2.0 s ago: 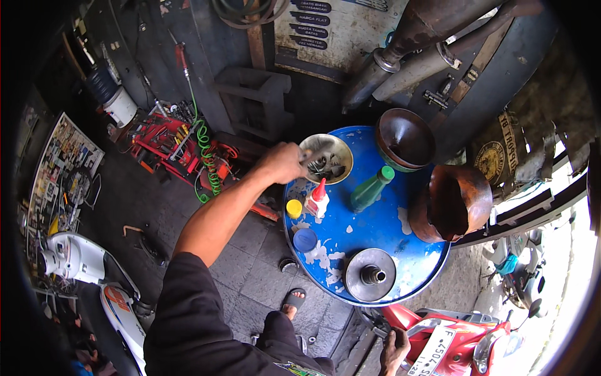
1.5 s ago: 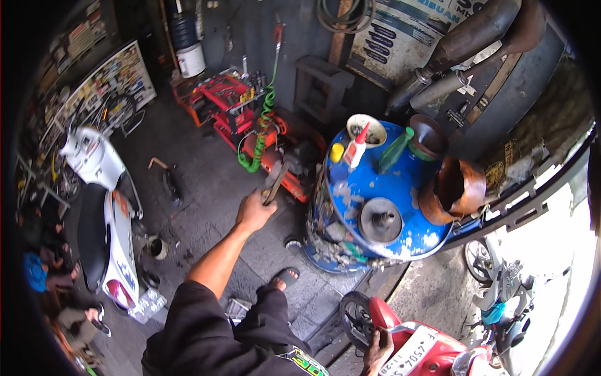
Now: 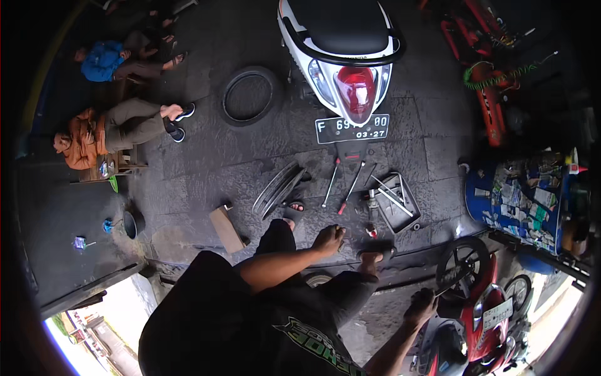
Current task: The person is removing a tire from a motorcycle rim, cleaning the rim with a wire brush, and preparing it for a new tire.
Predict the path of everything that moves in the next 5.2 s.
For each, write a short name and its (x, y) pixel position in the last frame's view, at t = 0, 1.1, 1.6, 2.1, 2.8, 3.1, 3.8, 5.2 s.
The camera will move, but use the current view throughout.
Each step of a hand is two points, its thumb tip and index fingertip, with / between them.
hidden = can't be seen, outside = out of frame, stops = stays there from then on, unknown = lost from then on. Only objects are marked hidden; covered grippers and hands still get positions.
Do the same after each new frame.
wooden-handled wire brush: (445, 290) (286, 320) (306, 226) (319, 211) (307, 214) stops
grey motorcycle wheel rim: (279, 190) (279, 190) (279, 190) (279, 190) (276, 196) (274, 195) (274, 182) (268, 171)
orange-handled pliers: hidden (298, 251) (298, 251) (298, 251) (298, 251) (298, 251) (307, 253) (248, 191)
small tire valve stem: hidden hidden hidden (266, 207) (270, 198) (272, 194) hidden (248, 166)
left hand: (344, 231)/(341, 237) (201, 206)/(199, 210) (209, 201)/(204, 201) (245, 214)/(249, 214) (267, 184)/(272, 187) (266, 181)/(272, 183) (257, 154)/(262, 148) (245, 162)/(246, 159)
right hand: (430, 291)/(424, 292) (272, 326)/(268, 329) (293, 233)/(292, 237) (312, 219)/(318, 223) (294, 238)/(295, 237) (293, 242)/(293, 241) (298, 251)/(305, 261) (240, 204)/(240, 200)

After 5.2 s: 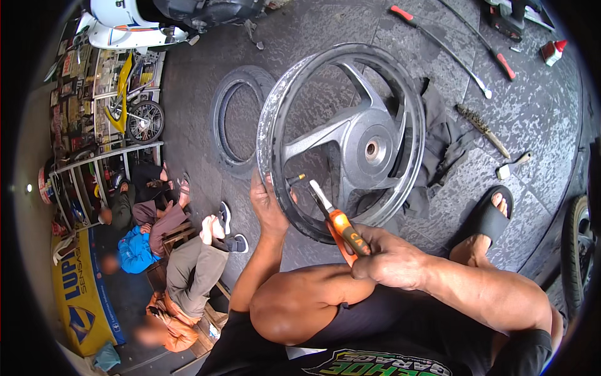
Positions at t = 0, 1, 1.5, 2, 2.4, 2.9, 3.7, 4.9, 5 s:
grey motorcycle wheel rim: (342, 143) (383, 148) (414, 141) (416, 131) (394, 127) (375, 118) (398, 125) (452, 91) (458, 91)
orange-handled pliers: (339, 224) (382, 238) (432, 200) (430, 186) (401, 206) (364, 197) (407, 170) (505, 62) (510, 61)
small tire valve stem: (297, 179) hidden hidden (394, 124) hidden hidden hidden hidden hidden
left hand: (274, 176)/(278, 171) (326, 188)/(325, 186) (372, 147)/(368, 146) (384, 101)/(387, 100) (357, 114)/(371, 98) (292, 106)/(314, 110) (361, 109)/(368, 97) (457, 0)/(440, 8) (462, 5)/(448, 10)
right hand: (353, 270)/(349, 256) (390, 268)/(397, 240) (454, 232)/(457, 200) (424, 221)/(426, 191) (395, 215)/(376, 211) (342, 219)/(332, 213) (428, 211)/(431, 170) (518, 104)/(522, 77) (523, 109)/(528, 79)

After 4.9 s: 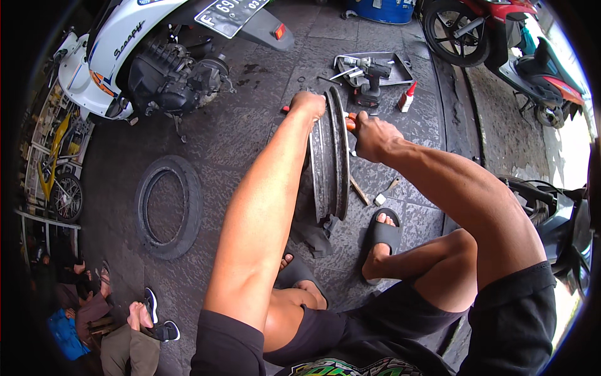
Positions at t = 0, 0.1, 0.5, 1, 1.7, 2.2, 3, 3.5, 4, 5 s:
wooden-handled wire brush: (359, 190) (359, 190) (359, 190) (359, 190) (359, 190) (359, 190) (357, 178) (431, 137) (315, 182) (291, 172)
grey motorcycle wheel rim: (329, 156) (333, 155) (340, 157) (327, 145) (333, 135) (340, 136) (328, 148) (336, 173) (328, 174) (324, 177)
orange-handled pliers: (351, 121) (355, 119) (385, 153) (392, 160) (430, 159) (460, 184) (420, 196) stops
small tire valve stem: hidden hidden (373, 145) (381, 155) (429, 149) hidden hidden hidden hidden hidden
left hand: (325, 95)/(316, 102) (328, 97)/(321, 102) (346, 105)/(339, 109) (332, 112)/(335, 110) (325, 112)/(325, 110) (332, 115)/(335, 113) (315, 124)/(329, 129) (318, 151)/(331, 148) (308, 158)/(331, 147) (301, 163)/(343, 157)
right hand: (365, 142)/(367, 126) (370, 142)/(372, 125) (392, 159)/(395, 147) (392, 177)/(397, 180) (420, 167)/(420, 169) (458, 188)/(459, 190) (366, 200)/(367, 193) (448, 163)/(444, 144) (368, 228)/(362, 195) (351, 205)/(343, 177)

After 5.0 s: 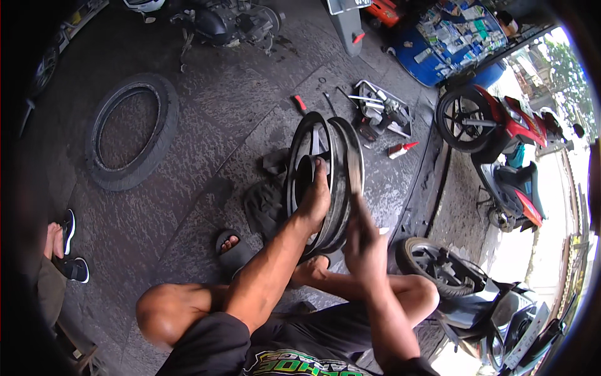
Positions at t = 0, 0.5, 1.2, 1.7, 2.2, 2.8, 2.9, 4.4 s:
wooden-handled wire brush: (355, 180) (373, 161) (379, 194) (388, 176) (383, 227) (378, 223) (375, 210) (383, 195)
grey motorcycle wheel rim: (324, 183) (335, 184) (329, 185) (333, 184) (324, 185) (334, 191) (333, 193) (310, 194)
left hand: (316, 161)/(344, 173) (325, 162)/(357, 166) (319, 166)/(350, 169) (322, 172)/(345, 175) (316, 173)/(342, 175) (325, 181)/(344, 176) (326, 184)/(342, 177) (306, 123)/(332, 148)
right hand: (355, 225)/(359, 197) (365, 198)/(364, 171) (357, 236)/(365, 207) (348, 228)/(364, 194) (350, 251)/(362, 220) (357, 238)/(363, 208) (359, 225)/(364, 197) (343, 236)/(359, 192)

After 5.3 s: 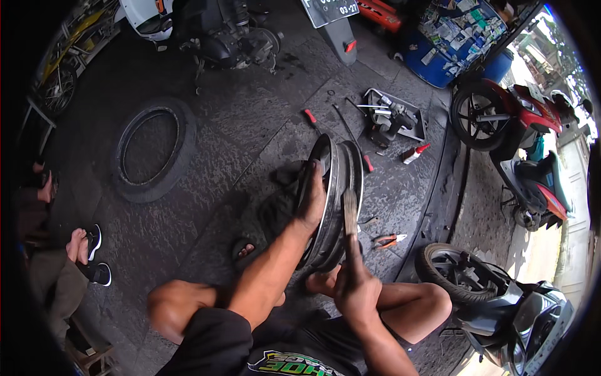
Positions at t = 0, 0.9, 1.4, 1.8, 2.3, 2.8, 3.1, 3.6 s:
wooden-handled wire brush: (350, 220) (348, 196) (356, 215) (352, 226) (345, 143) (354, 217) (341, 162) (349, 198)
grey motorcycle wheel rim: (331, 202) (324, 207) (329, 212) (327, 187) (320, 194) (325, 189) (316, 195) (320, 202)
left hand: (317, 163)/(342, 165) (317, 172)/(335, 167) (322, 152)/(356, 168) (325, 154)/(357, 160) (320, 180)/(328, 180) (322, 175)/(336, 175) (316, 185)/(331, 212) (324, 208)/(333, 231)
right hand: (337, 261)/(359, 222) (357, 240)/(359, 210) (362, 255)/(360, 225) (354, 264)/(358, 234) (351, 188)/(350, 167) (362, 251)/(358, 224) (355, 203)/(351, 177) (359, 224)/(354, 195)

